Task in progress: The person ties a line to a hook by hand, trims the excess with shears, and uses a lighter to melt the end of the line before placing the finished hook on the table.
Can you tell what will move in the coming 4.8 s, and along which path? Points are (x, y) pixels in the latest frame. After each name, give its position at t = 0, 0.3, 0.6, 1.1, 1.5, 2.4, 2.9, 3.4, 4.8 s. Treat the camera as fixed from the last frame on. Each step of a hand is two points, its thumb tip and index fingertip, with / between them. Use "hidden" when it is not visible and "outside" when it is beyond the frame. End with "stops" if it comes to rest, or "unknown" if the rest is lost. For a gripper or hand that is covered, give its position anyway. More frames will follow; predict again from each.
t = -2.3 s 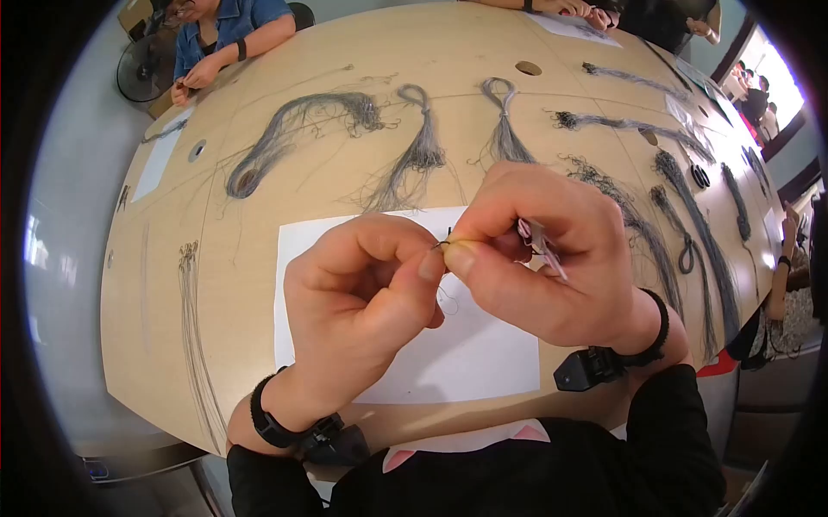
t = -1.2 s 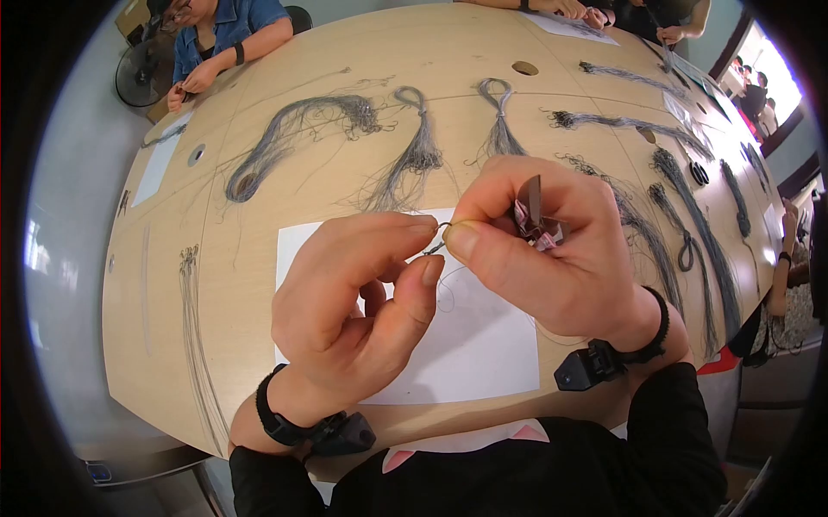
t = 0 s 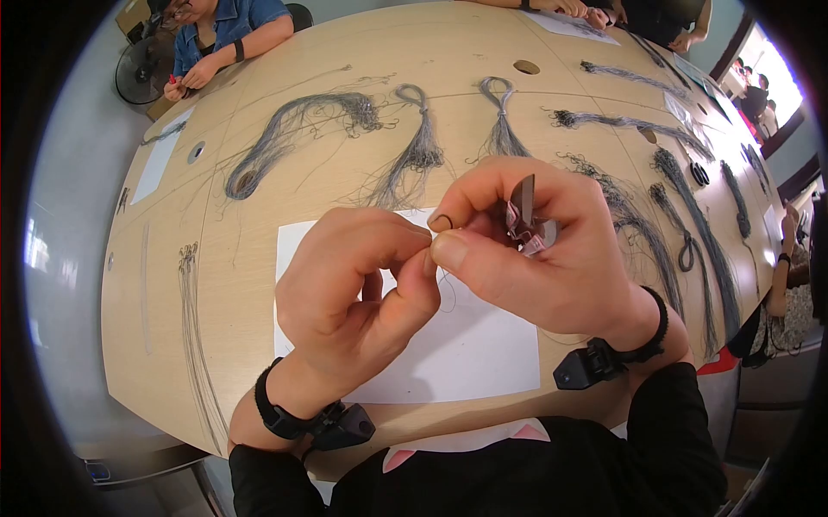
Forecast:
pink-handled thread snips: (527, 220) (526, 221) (521, 225) (521, 177) (577, 155) (496, 226) (461, 245) (467, 217) hidden
fishing hook with grey line: (441, 226) (445, 235) (442, 238) (446, 190) hidden hidden (155, 299) (188, 254) hidden
left hand: (425, 251)/(419, 246) (430, 258)/(419, 252) (434, 253)/(427, 241) (423, 170)/(437, 153) (124, 55)/(160, 14) unknown
right hand: (460, 242)/(458, 239) (469, 239)/(467, 234) (468, 244)/(468, 244) (463, 215)/(449, 155) (536, 141)/(511, 127) (454, 247)/(442, 231) (452, 252)/(434, 241) (450, 225)/(443, 211) unknown

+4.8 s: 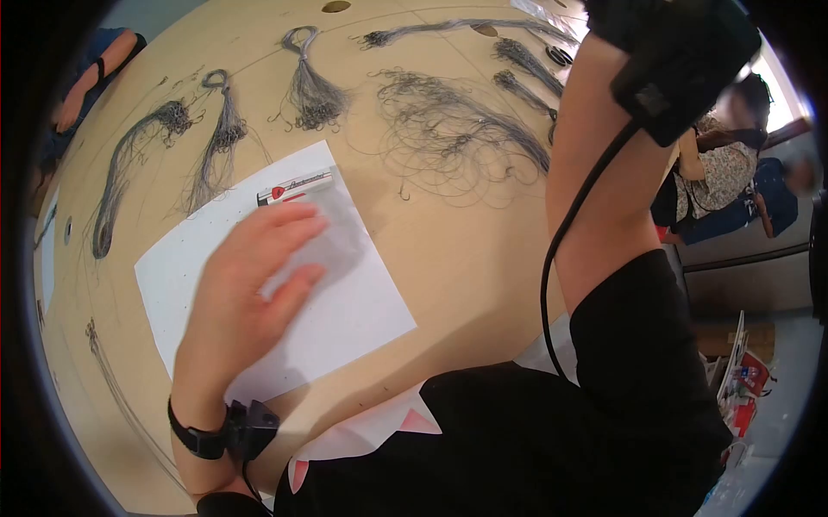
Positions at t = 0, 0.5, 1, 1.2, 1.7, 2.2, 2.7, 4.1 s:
pink-handled thread snips: hidden hidden hidden hidden (570, 22) (511, 73) (517, 91) (515, 112)
fishing hook with grey line: hidden hidden hidden hidden (502, 37) (464, 87) hidden (469, 107)

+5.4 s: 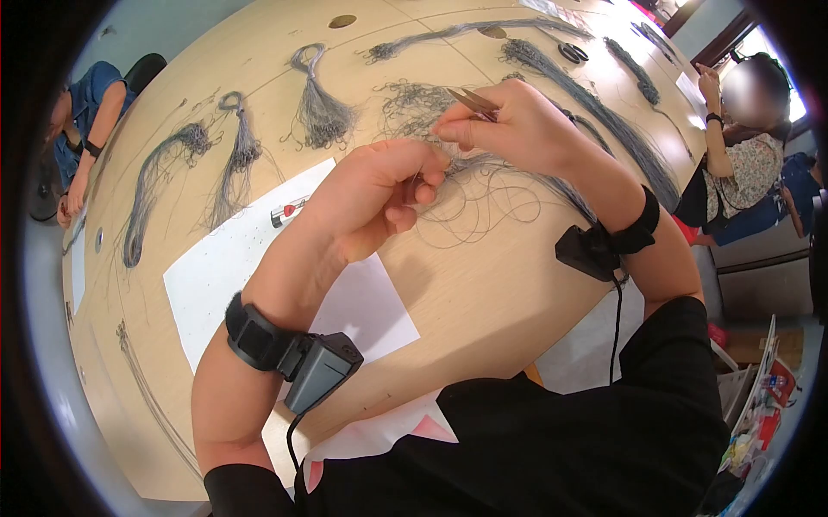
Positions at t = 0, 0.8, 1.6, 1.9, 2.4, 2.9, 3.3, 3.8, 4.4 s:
pink-handled thread snips: (484, 110) (492, 108) (220, 80) (146, 165) (225, 180) (294, 251) (272, 247) stops
fishing hook with grey line: (442, 147) (449, 156) (187, 162) (139, 212) (73, 243) (130, 239) (112, 224) (140, 202) (139, 222)
left hand: (438, 154)/(436, 163) (432, 161)/(432, 166) (161, 217)/(152, 209) (123, 239)/(160, 223) (50, 256)/(71, 248) (111, 240)/(130, 243) (97, 237)/(112, 233) (128, 238)/(142, 205) (143, 239)/(139, 220)
right hand: (454, 134)/(449, 130) (469, 114)/(475, 100) (190, 163)/(214, 171) (138, 216)/(154, 203) (222, 194)/(230, 175) (309, 253)/(308, 232) (157, 245)/(131, 216) (163, 203)/(136, 199) (170, 222)/(135, 215)

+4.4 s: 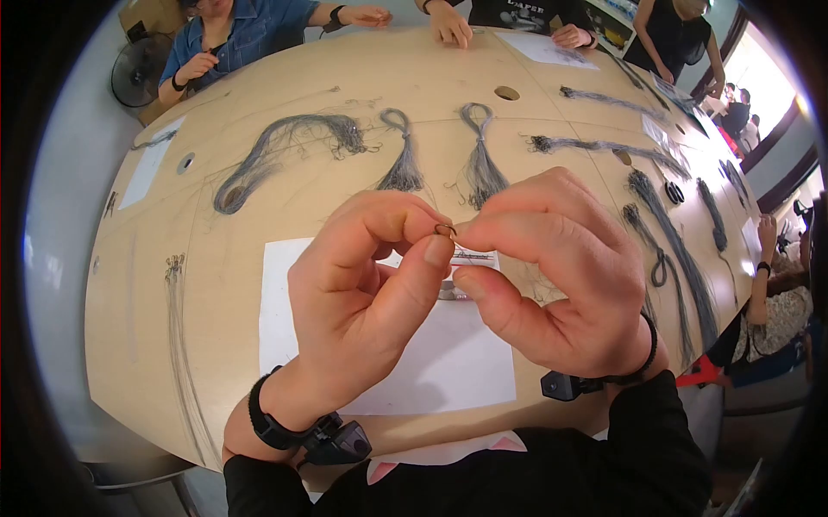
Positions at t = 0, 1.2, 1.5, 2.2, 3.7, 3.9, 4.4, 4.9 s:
fishing hook with grey line: (446, 233) (461, 250) (445, 237) (459, 257) (454, 221) (451, 225) (461, 243) (461, 250)
left hand: (437, 249)/(434, 226) (454, 274)/(447, 265) (427, 258)/(422, 249) (444, 270)/(439, 263) (448, 250)/(453, 235) (437, 241)/(445, 242) (451, 263)/(451, 256) (452, 264)/(453, 265)
right hand: (486, 255)/(490, 238) (491, 240)/(484, 228) (469, 269)/(482, 242) (482, 256)/(480, 244) (489, 229)/(491, 225) (488, 231)/(482, 225) (493, 246)/(493, 236) (491, 246)/(490, 240)

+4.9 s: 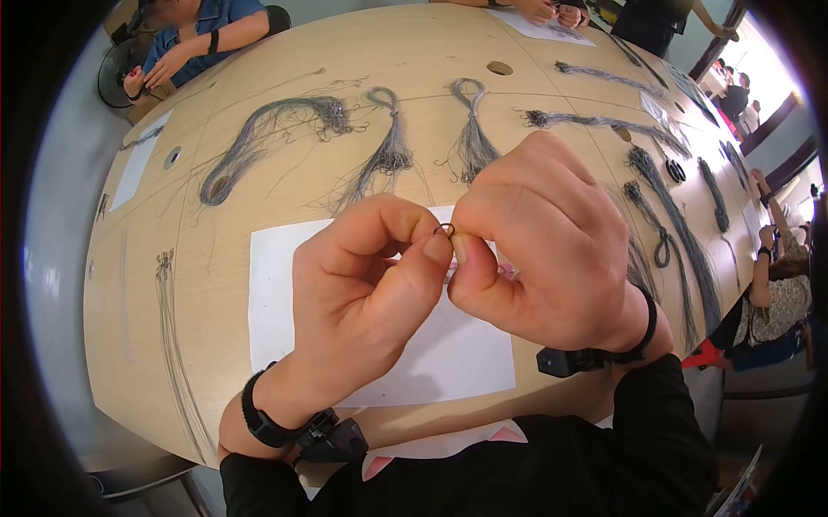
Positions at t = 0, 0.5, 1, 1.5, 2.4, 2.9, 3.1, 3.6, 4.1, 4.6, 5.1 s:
pink-handled thread snips: (461, 274) (461, 274) (461, 274) (461, 274) (461, 274) (461, 274) (461, 274) (440, 275) outside hidden (473, 189)
fishing hook with grey line: (446, 231) (447, 230) (445, 231) (449, 217) (431, 217) (424, 231) (401, 240) (391, 215) (386, 210) (405, 215) (408, 227)
left hand: (437, 248)/(438, 249) (437, 250)/(441, 249) (437, 247)/(438, 253) (449, 246)/(444, 240) (430, 244)/(431, 233) (426, 242)/(423, 245) (400, 253)/(402, 261) (394, 252)/(396, 222) (390, 238)/(399, 216) (401, 245)/(412, 216) (393, 261)/(408, 224)
right hand: (481, 226)/(479, 219) (490, 228)/(483, 218) (487, 225)/(483, 220) (476, 219)/(480, 211) (477, 211)/(472, 207) (478, 169)/(478, 158) (465, 239)/(468, 224) (460, 277)/(462, 263) (470, 195)/(459, 137) (443, 298)/(431, 174) (442, 306)/(435, 193)

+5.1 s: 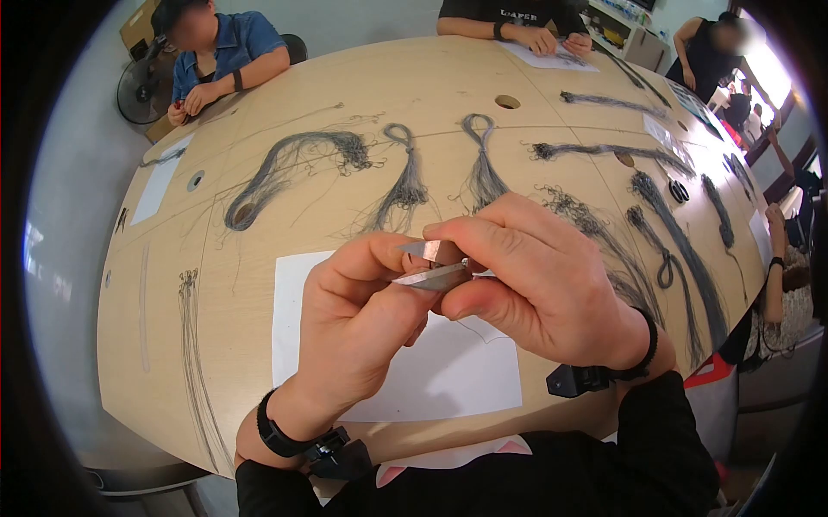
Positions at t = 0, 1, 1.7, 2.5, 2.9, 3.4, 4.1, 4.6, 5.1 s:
pink-handled thread snips: (449, 264) (501, 254) (552, 247) (527, 247) (499, 260) (492, 257) (490, 257) (501, 250) (512, 247)
fishing hook with grey line: (426, 260) (412, 260) (448, 267) (429, 247) (426, 248) (427, 254) (426, 256) (424, 250) (418, 254)
left hand: (413, 287)/(425, 258) (425, 277)/(430, 259) (447, 291)/(448, 276) (427, 267)/(438, 262) (413, 265)/(428, 260) (417, 263)/(422, 267) (418, 265)/(427, 264) (418, 262)/(434, 249) (423, 260)/(435, 259)
right hand: (452, 321)/(447, 234) (461, 307)/(466, 241) (482, 274)/(475, 242) (475, 285)/(466, 231) (457, 307)/(451, 236) (451, 315)/(449, 241) (449, 315)/(449, 240) (450, 311)/(453, 243) (455, 300)/(458, 244)

